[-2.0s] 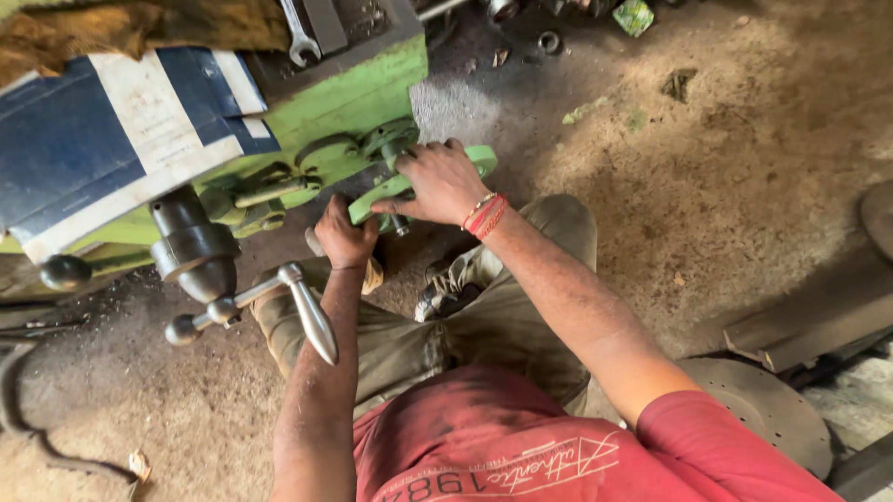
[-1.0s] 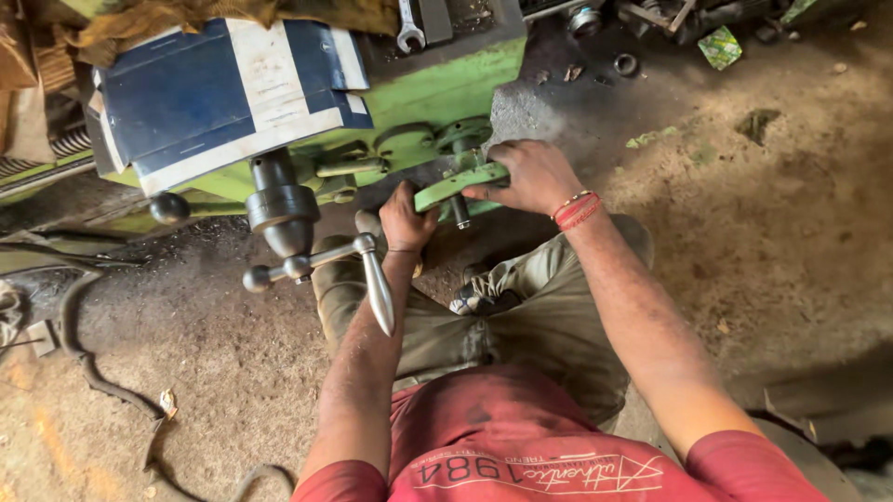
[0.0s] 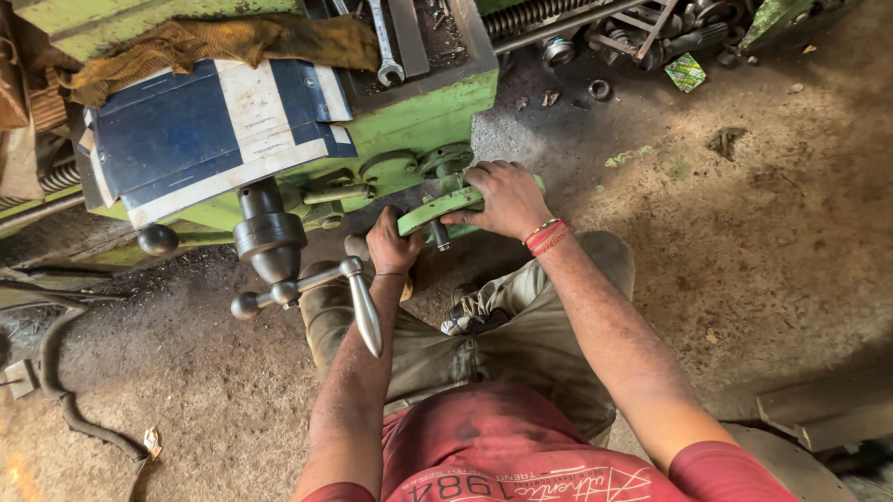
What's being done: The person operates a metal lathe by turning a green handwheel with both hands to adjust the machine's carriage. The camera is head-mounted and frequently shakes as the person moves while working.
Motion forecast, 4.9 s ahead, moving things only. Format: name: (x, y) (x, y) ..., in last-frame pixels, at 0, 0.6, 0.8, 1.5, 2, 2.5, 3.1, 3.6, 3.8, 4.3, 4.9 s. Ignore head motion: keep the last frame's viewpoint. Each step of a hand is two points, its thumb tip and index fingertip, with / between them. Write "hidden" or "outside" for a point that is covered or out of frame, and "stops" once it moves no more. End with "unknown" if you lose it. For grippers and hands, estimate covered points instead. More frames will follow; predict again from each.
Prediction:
green handwheel: (449, 206) (449, 205) (451, 204) (448, 207) (451, 205) (451, 206) (455, 198) (463, 193) (466, 192) (461, 199) (454, 204)
left hand: (415, 223)/(401, 215) (417, 222)/(401, 213) (417, 220)/(402, 211) (415, 217)/(400, 214) (417, 216)/(401, 210) (417, 224)/(393, 201) (453, 227)/(428, 187) (452, 210)/(423, 188) (452, 211)/(432, 197) (442, 226)/(423, 205) (435, 228)/(419, 204)
right hand: (446, 224)/(471, 176) (445, 222)/(468, 177) (444, 222)/(468, 180) (442, 225)/(464, 180) (441, 226)/(467, 183) (438, 227)/(461, 178) (448, 218)/(463, 175) (481, 199)/(484, 165) (488, 189)/(500, 171) (490, 197)/(494, 175) (483, 198)/(488, 179)

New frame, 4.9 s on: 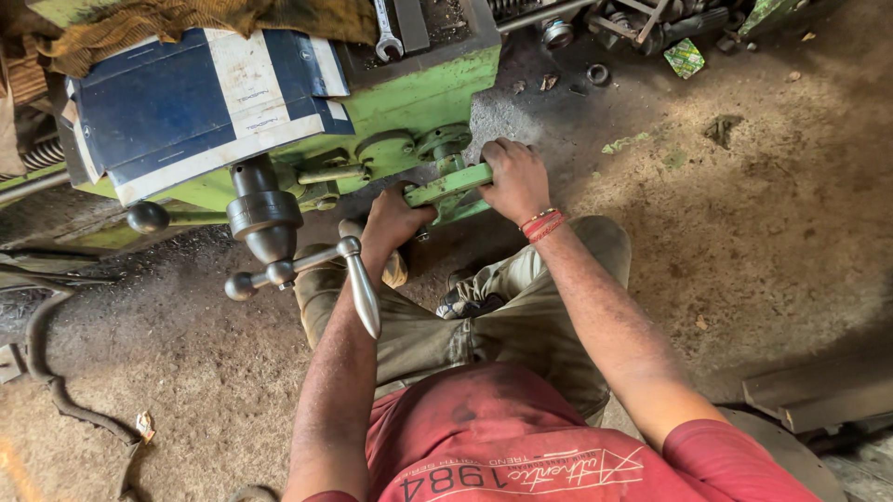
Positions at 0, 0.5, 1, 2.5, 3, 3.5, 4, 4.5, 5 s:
left hand: (432, 212)/(416, 187) (431, 214)/(414, 186) (429, 213)/(411, 197) (427, 215)/(412, 199) (425, 216)/(415, 194) (417, 218)/(407, 191) (411, 220)/(408, 203) stops
right hand: (482, 181)/(488, 161) (481, 184)/(485, 159) (480, 183)/(483, 165) (477, 187)/(477, 163) (472, 188)/(470, 162) (469, 188)/(462, 162) (465, 194)/(456, 164) stops

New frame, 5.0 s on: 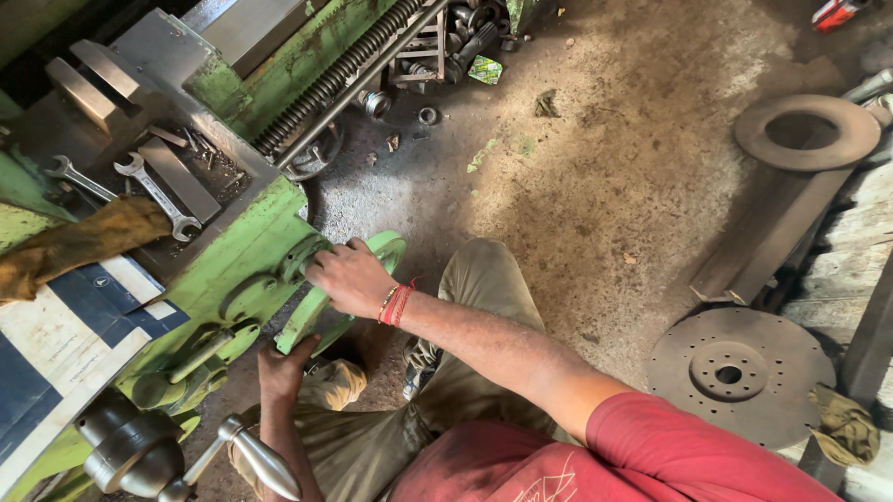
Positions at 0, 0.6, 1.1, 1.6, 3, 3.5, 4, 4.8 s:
left hand: (314, 339)/(305, 324) (314, 338)/(303, 326) (315, 339)/(305, 327) (322, 333)/(314, 325) (326, 329)/(308, 320) (332, 310)/(302, 298) (341, 310)/(313, 303) (342, 313)/(316, 307)
right hand: (341, 292)/(321, 278) (336, 291)/(318, 279) (335, 292)/(317, 281) (336, 296)/(314, 273) (335, 296)/(315, 277) (339, 292)/(316, 278) (343, 304)/(317, 281) (344, 287)/(346, 264)

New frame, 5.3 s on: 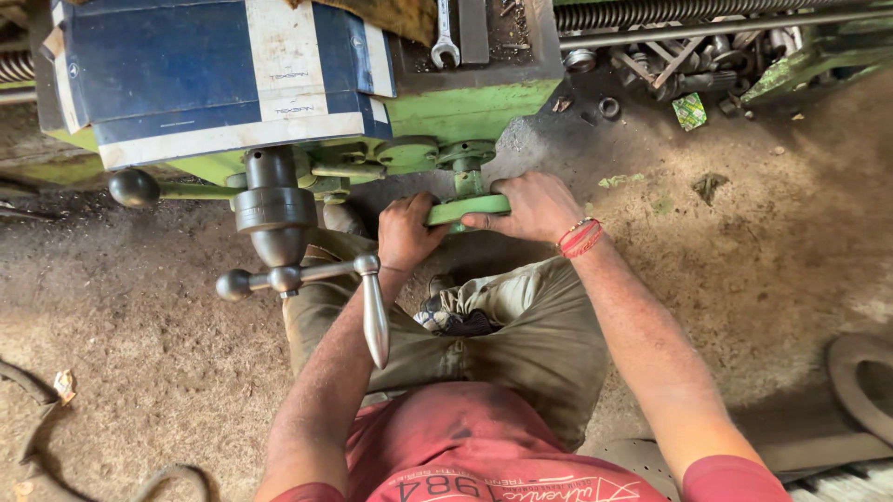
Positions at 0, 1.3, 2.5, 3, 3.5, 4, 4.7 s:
left hand: (448, 222)/(430, 206) (441, 218)/(427, 202) (439, 215)/(427, 199) (434, 219)/(422, 202) stops
right hand: (466, 225)/(504, 208) (455, 223)/(490, 203) (452, 220)/(496, 198) (448, 223)/(492, 201) (444, 226)/(489, 203) (441, 227)/(489, 205) (455, 227)/(486, 207)

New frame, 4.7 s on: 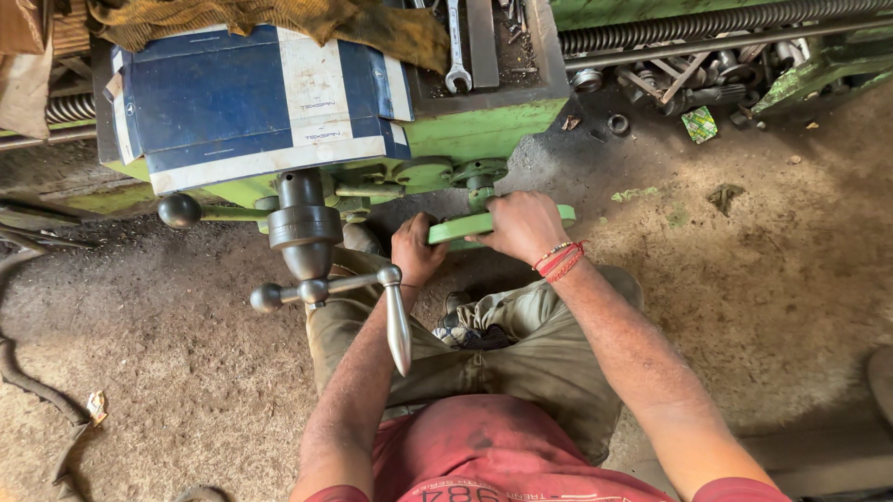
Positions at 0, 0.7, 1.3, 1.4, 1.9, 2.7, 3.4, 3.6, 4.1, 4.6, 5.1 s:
right hand: (470, 241)/(500, 222) (454, 250)/(497, 223) (450, 251)/(495, 224) (450, 252)/(494, 225) (448, 252)/(492, 225) (448, 251)/(486, 228) (463, 241)/(493, 215) (457, 240)/(497, 222) (454, 237)/(491, 212) stops

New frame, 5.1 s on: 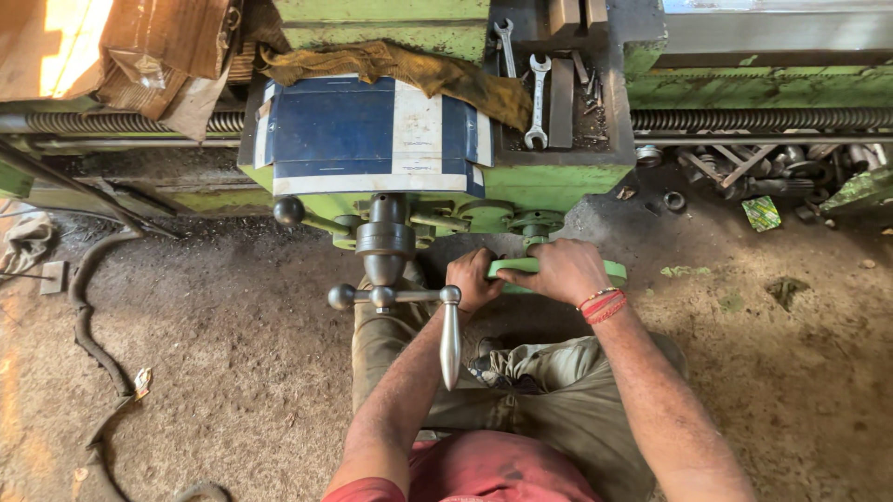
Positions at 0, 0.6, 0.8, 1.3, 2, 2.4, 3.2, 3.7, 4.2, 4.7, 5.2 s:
right hand: (502, 278)/(541, 265) (497, 281)/(534, 268) (496, 284)/(533, 272) (495, 286)/(534, 274) (490, 283)/(523, 270) (523, 284)/(548, 255) (514, 278)/(546, 254) (512, 277)/(544, 251) stops

